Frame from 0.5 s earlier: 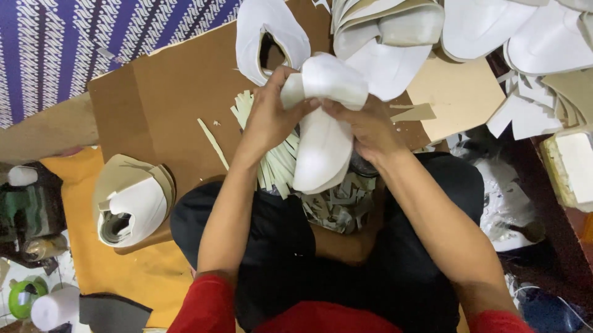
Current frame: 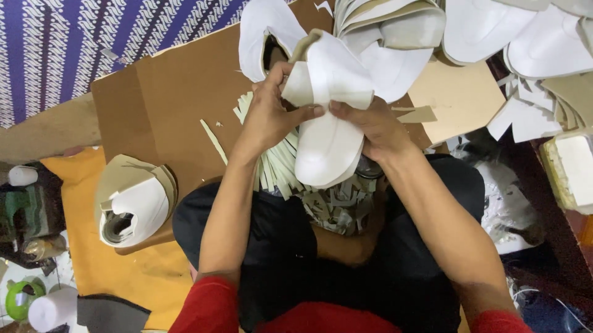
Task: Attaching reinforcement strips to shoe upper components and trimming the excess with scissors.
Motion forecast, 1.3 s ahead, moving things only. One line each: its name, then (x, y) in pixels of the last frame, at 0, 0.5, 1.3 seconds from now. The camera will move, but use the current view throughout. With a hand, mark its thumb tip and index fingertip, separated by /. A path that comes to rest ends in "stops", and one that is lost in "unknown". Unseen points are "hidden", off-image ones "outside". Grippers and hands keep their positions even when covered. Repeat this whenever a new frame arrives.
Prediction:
white shoe upper with tan lining: (329, 106) (303, 58) (271, 87)
left hand: (325, 113)/(307, 76) (245, 87)/(303, 76) (268, 72)/(259, 63)
right hand: (321, 100)/(329, 87) (313, 108)/(291, 96) (368, 152)/(379, 136)

